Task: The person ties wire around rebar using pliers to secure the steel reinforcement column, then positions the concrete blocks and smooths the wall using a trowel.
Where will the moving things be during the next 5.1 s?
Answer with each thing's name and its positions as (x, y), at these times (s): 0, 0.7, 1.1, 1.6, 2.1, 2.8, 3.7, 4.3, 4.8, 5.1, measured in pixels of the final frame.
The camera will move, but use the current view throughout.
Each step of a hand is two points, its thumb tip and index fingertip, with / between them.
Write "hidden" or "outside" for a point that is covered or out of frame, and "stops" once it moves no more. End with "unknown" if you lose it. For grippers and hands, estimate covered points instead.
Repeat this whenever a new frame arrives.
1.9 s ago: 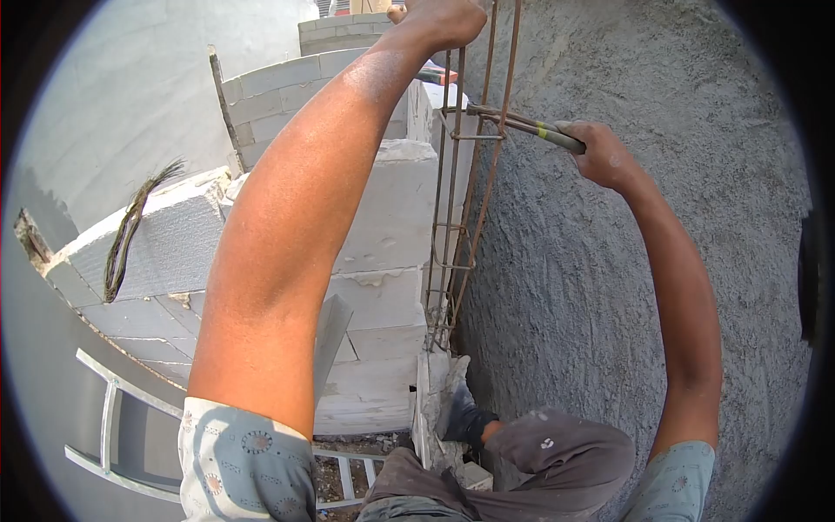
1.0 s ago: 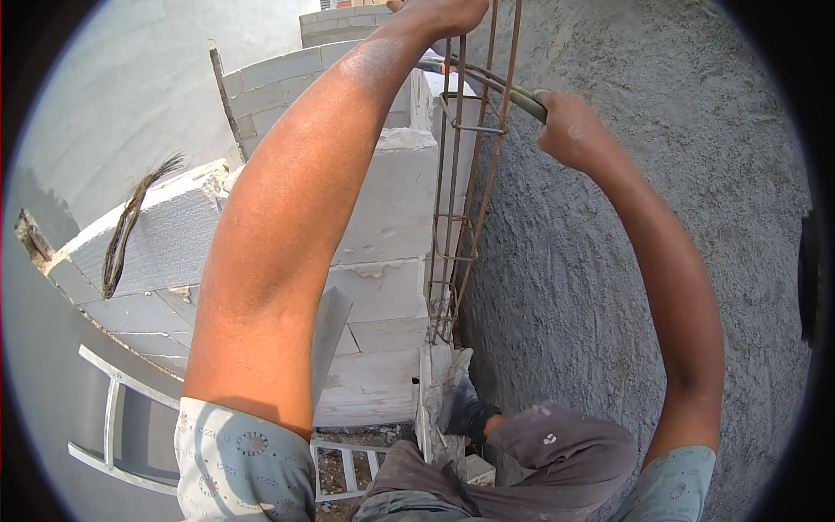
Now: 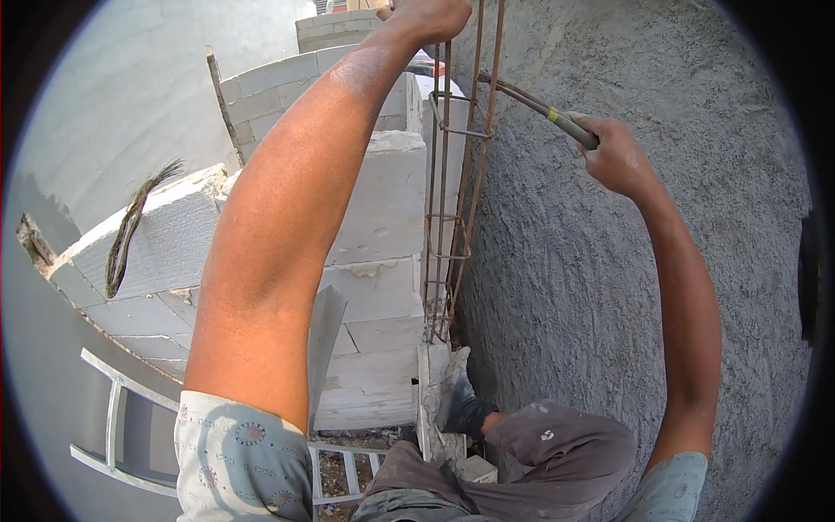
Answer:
steel pincer pliers with yellow-banded grips: (543, 110) (517, 78) (517, 107) (515, 106) (513, 85) (504, 122) (519, 87) (499, 118) (511, 126) (504, 101)
left hand: (468, 2)/(460, 4) (462, 4)/(456, 7) (459, 3)/(454, 7) (458, 4)/(455, 10) (453, 2)/(454, 5) (453, 1)/(455, 1) (440, 9)/(441, 8) (440, 5)/(441, 10) (457, 3)/outside (441, 7)/(434, 12)
right hand: (596, 154)/(570, 126) (561, 126)/(539, 97) (567, 146)/(546, 124) (563, 137)/(541, 107) (556, 128)/(536, 99) (555, 147)/(537, 130) (567, 136)/(546, 109) (550, 156)/(532, 142) (566, 158)/(543, 138) (544, 142)/(532, 127)

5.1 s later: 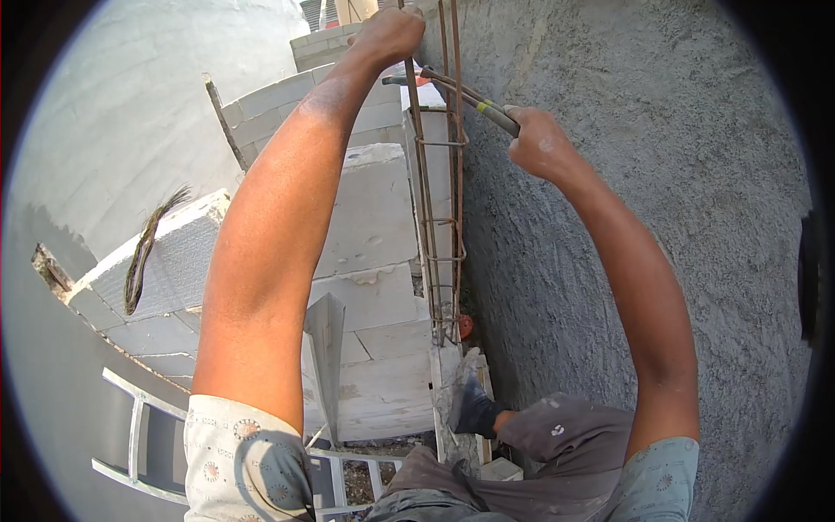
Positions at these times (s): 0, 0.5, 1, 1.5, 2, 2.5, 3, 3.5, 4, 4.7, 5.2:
steel pincer pliers with yellow-banded grips: (476, 102) (476, 118) (509, 148) (508, 129) (506, 129) (488, 84) (465, 89) (475, 113) (497, 159) (520, 324) (506, 369)
right hand: (520, 136)/(507, 123) (528, 141)/(515, 132) (559, 164)/(540, 151) (556, 152)/(532, 129) (556, 155)/(532, 134) (536, 119)/(515, 89) (520, 119)/(504, 103) (530, 137)/(517, 128) (559, 195)/(536, 159) (511, 359)/(514, 347) (490, 387)/(491, 386)

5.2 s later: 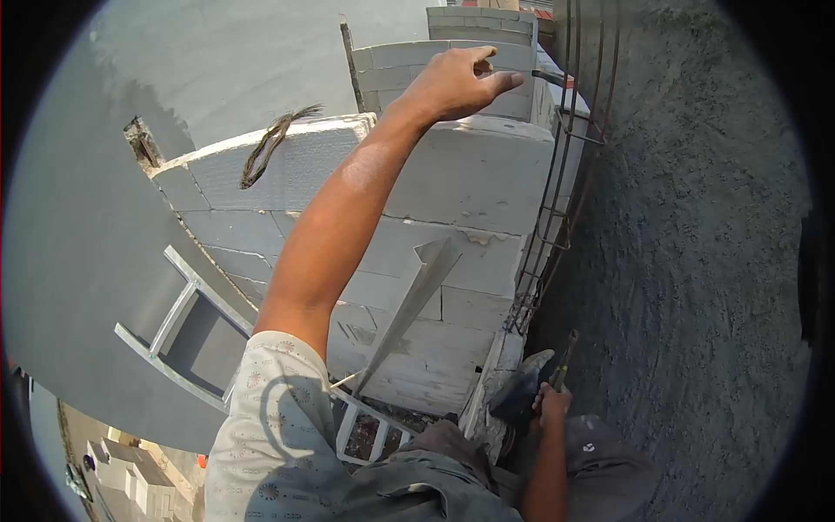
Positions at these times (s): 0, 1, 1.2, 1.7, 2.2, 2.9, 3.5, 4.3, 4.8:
steel pincer pliers with yellow-banded grips: (562, 371) (560, 374) (562, 375) (568, 382) (568, 364) (570, 377) (568, 374) (604, 318) (568, 239)
folded bundle of tie wire: (270, 141) (421, 214) (524, 349) (509, 362) (521, 373) (510, 353) (501, 345) (493, 347) (493, 347)
left hand: (518, 84)/(487, 50) (412, 335)/(390, 273) (472, 399)/(474, 365) (465, 395)/(470, 370) (489, 394)/(489, 389) (478, 372)/(484, 352) (479, 362)/(479, 335) (489, 407)/(494, 394) (557, 434)/(590, 403)
right hand: (541, 382)/(543, 382) (546, 382)/(545, 384) (549, 381)/(546, 384) (555, 383)/(552, 384) (543, 368)/(549, 368) (549, 375)/(553, 379) (546, 375)/(549, 376) (584, 311)/(585, 304) (559, 236)/(564, 233)

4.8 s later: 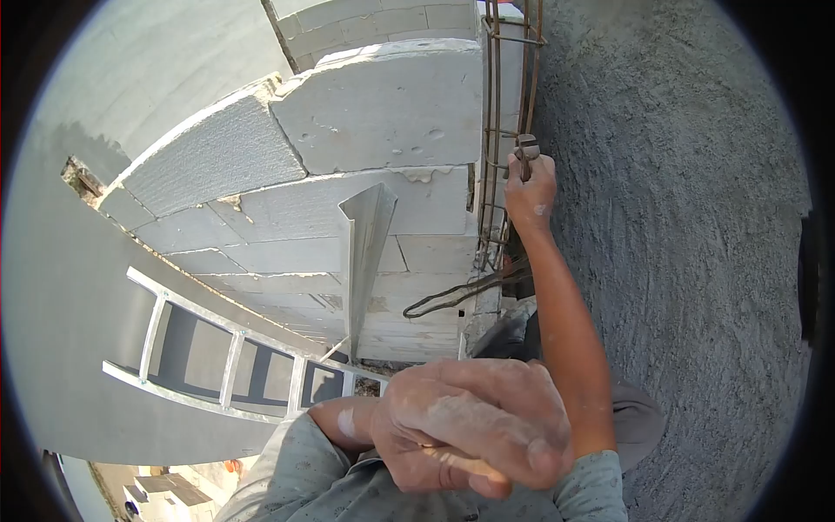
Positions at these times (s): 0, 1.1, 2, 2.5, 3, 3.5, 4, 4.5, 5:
steel pincer pliers with yellow-banded grips: (526, 162) (512, 192) stops
left hand: (498, 463)/(548, 418) (325, 42)/(328, 40) (284, 65)/(273, 78) (279, 61)/(270, 75) (275, 57)/(268, 65) (272, 59)/(262, 64) (274, 59)/(260, 68) (274, 59)/(265, 66) (285, 62)/(274, 84)
right hand: (512, 159)/(518, 154) (527, 303)/(550, 304) (491, 333)/(510, 334) (487, 325)/(510, 333) (513, 322)/(517, 326) (531, 320)/(528, 318) (465, 367)/(464, 366) (434, 354)/(439, 340) (499, 313)/(527, 300)

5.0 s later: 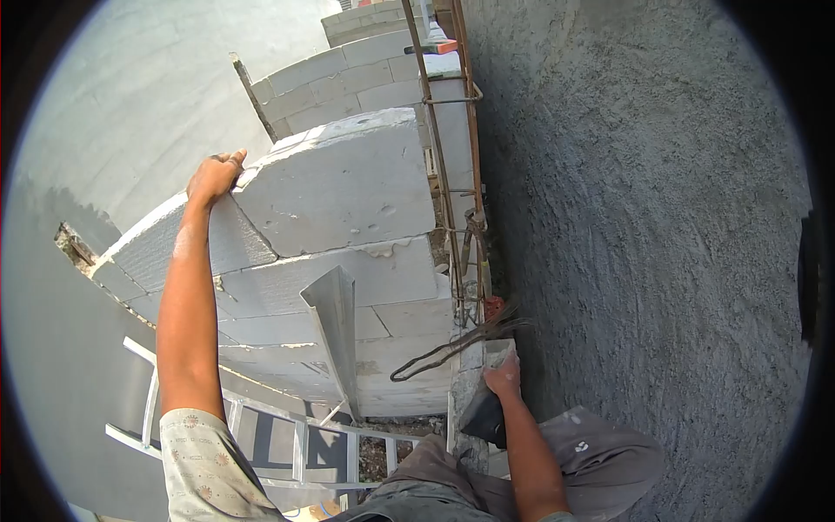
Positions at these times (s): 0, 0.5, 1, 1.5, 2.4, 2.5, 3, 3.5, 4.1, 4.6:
right hand: (483, 367)/(510, 349) (494, 350)/(500, 355) (504, 343)/(506, 352) (510, 344)/(510, 350) (506, 346)/(514, 356) (506, 346)/(515, 357) (507, 351)/(510, 348) (513, 349)/(514, 354) (511, 352)/(512, 351) (509, 359)/(511, 355)

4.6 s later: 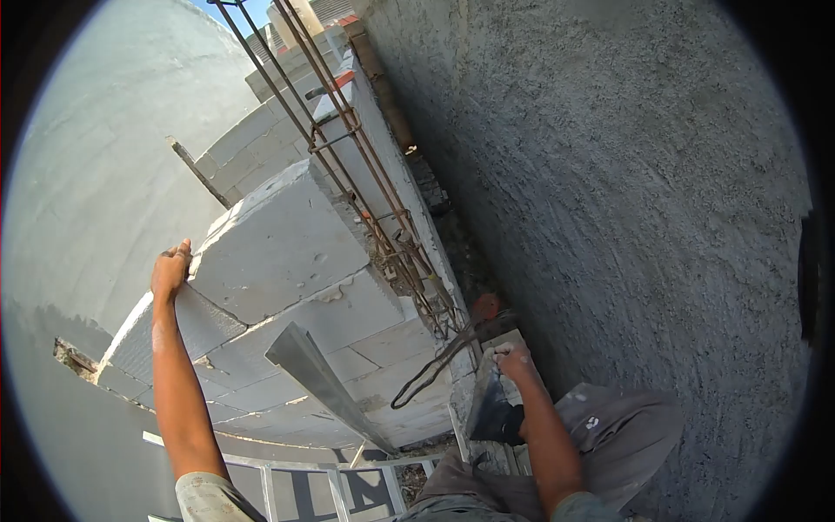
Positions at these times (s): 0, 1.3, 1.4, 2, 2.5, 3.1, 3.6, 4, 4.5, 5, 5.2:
left hand: (186, 241)/(188, 259) (186, 239)/(187, 254) (186, 239)/(187, 254) (184, 240)/(182, 251) (181, 237)/(179, 262) (181, 236)/(180, 265) (183, 239)/(183, 251) (184, 240)/(181, 253) (182, 237)/(184, 247) stops
right hand: (495, 356)/(496, 351) (478, 352)/(500, 347) (479, 352)/(498, 347) (481, 354)/(491, 345) (501, 350)/(499, 349) (501, 354)/(501, 361) (501, 359)/(499, 358) (502, 363)/(502, 363) (503, 360)/(500, 362) (507, 358)/(503, 355) (500, 355)/(501, 350)

